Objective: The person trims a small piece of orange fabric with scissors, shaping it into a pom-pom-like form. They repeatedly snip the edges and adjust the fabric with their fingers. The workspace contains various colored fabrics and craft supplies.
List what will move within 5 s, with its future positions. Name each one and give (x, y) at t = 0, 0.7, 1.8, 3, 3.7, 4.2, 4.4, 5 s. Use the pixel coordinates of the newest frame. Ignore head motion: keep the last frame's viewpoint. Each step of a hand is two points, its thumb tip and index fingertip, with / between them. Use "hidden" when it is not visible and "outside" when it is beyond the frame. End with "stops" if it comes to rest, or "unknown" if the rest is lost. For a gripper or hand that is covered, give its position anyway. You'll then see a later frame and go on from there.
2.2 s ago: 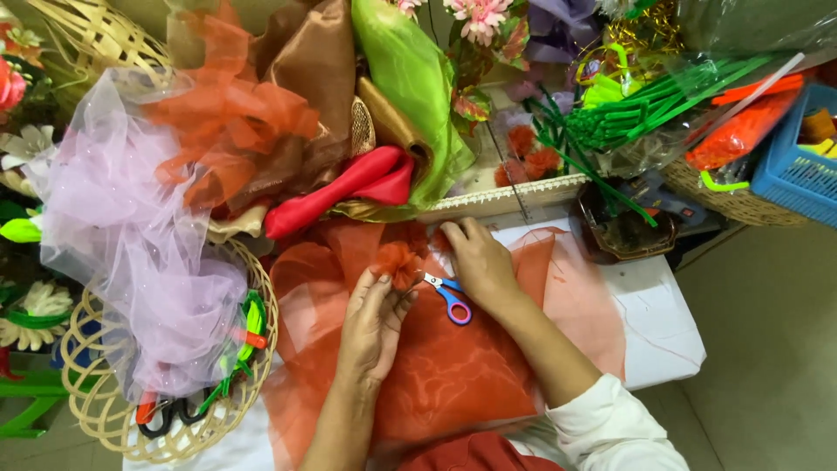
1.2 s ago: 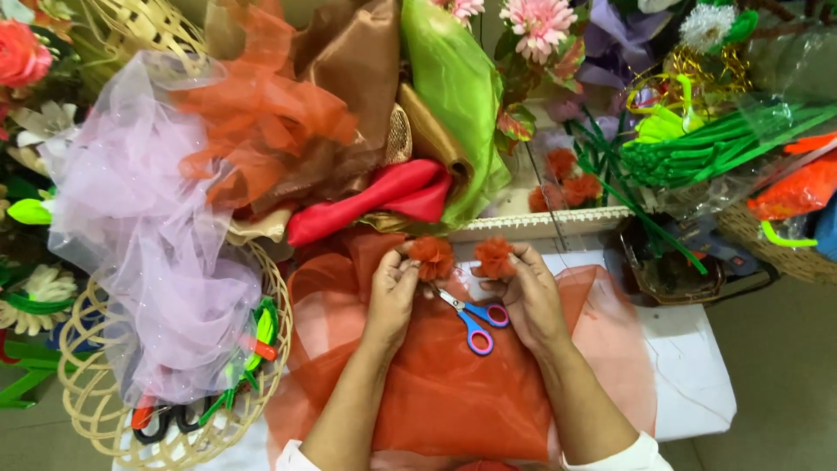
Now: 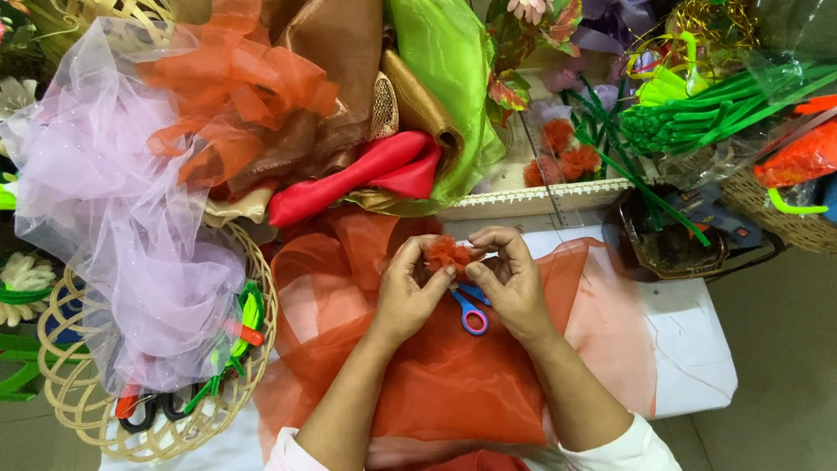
orange fabric pom-pom: (441, 254) (454, 265) (428, 247) (415, 251) (431, 276) stops
orange fabric pom-pom: (462, 259) (480, 272) (455, 267) stops
blue and pink scissors: (466, 305) (466, 305) (470, 304) (475, 294) (483, 302) (492, 306) (488, 304) (486, 301)
left hand: (452, 267)/(445, 247) (462, 278)/(466, 249) (420, 246)/(424, 223) (411, 255)/(410, 230) (437, 282)/(448, 257) (438, 284)/(443, 243) (446, 291)/(453, 259) (446, 289)/(451, 262)
right hand: (468, 262)/(478, 244) (470, 262)/(479, 235) (476, 319)/(480, 290) (491, 312)/(471, 284) (492, 337)/(477, 280) (501, 338)/(488, 289) (495, 336)/(480, 285) (495, 326)/(477, 285)

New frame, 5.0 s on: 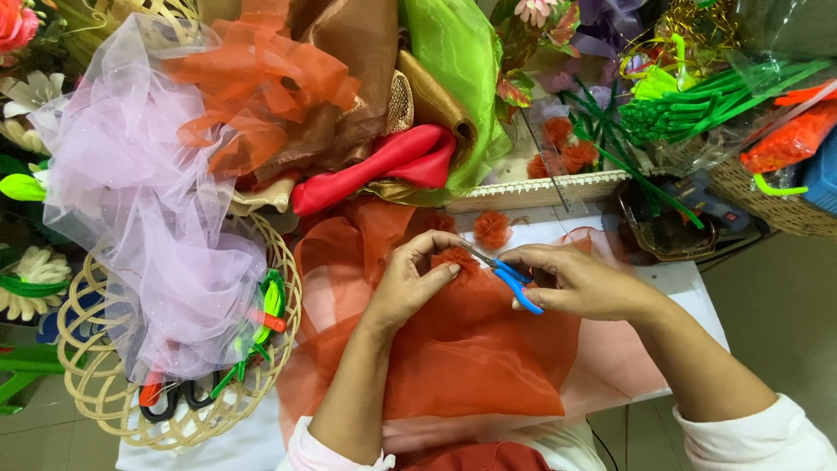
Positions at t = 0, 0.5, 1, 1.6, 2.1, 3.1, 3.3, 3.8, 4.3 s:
orange fabric pom-pom: (454, 260) (451, 259) (426, 235) (440, 250) (445, 240) (468, 213) (489, 198) (568, 112) hidden
orange fabric pom-pom: (492, 229) (492, 229) (492, 229) (492, 229) (493, 226) (495, 203) (521, 182) (590, 97) hidden
blue and pink scissors: (506, 275) (500, 275) (495, 283) (465, 289) (472, 287) stops
left hand: (463, 271)/(467, 246) (458, 266)/(466, 241) (421, 240)/(423, 204) (442, 253)/(442, 232) (442, 247)/(442, 225) (469, 259)/(458, 215) (471, 260)/(451, 204) (460, 252)/(451, 212) (458, 251)/(451, 212)
right hand: (511, 303)/(491, 268) (505, 306)/(489, 277) (511, 306)/(496, 273) (475, 289)/(475, 277) (492, 239)/(489, 227) (462, 235)/(482, 193) (485, 216)/(507, 177) (559, 121)/(587, 93) (545, 174)/(565, 148)

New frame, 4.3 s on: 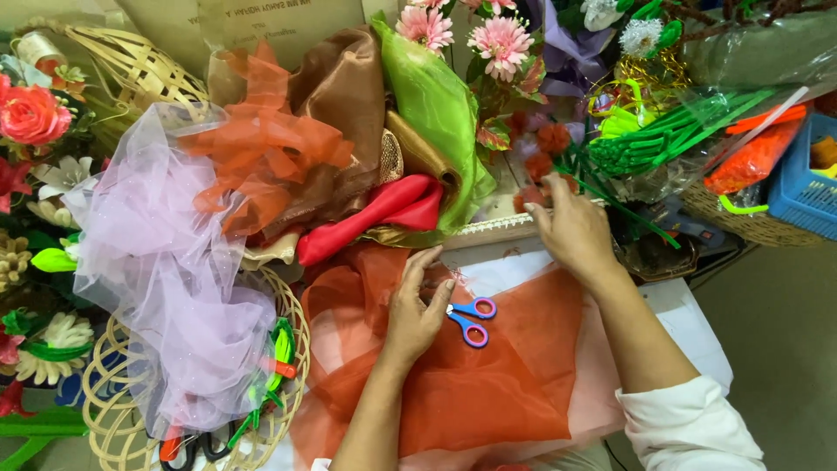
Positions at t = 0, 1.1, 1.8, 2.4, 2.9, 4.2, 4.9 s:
large ragged orange organza piece: (265, 144) (265, 144) (265, 144) (225, 79) (156, 83) (415, 271) (499, 270)
left hand: (450, 283)/(441, 248) (457, 285)/(451, 254) (349, 226)/(337, 191) (187, 50)/(185, 14) outside (320, 235)/(351, 215) (464, 314)/(436, 210)
right hand: (526, 205)/(542, 181) (534, 219)/(535, 199) (507, 295)/(508, 278) (504, 296)/(506, 278) (506, 296)/(505, 277) (527, 291)/(524, 284) (550, 263)/(562, 260)

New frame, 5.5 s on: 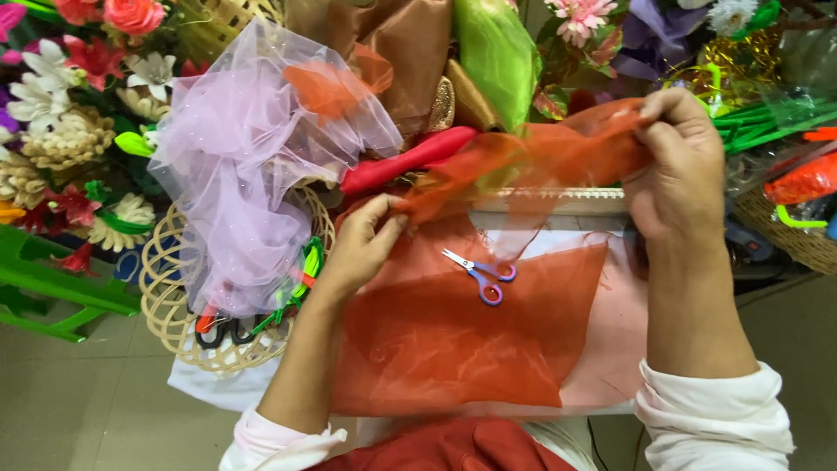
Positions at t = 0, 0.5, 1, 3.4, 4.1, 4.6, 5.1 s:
large ragged orange organza piece: (530, 160) (568, 144) (608, 139) (381, 32) (387, 54) hidden hidden
left hand: (404, 217)/(414, 214) (362, 206)/(370, 197) (259, 180)/(261, 175) (432, 313)/(435, 310) (431, 310)/(437, 309) stops
right hand: (632, 135)/(649, 121) (724, 93)/(743, 76) (719, 81)/(733, 63) (364, 11)/(358, 0) (557, 146)/(540, 141) unknown

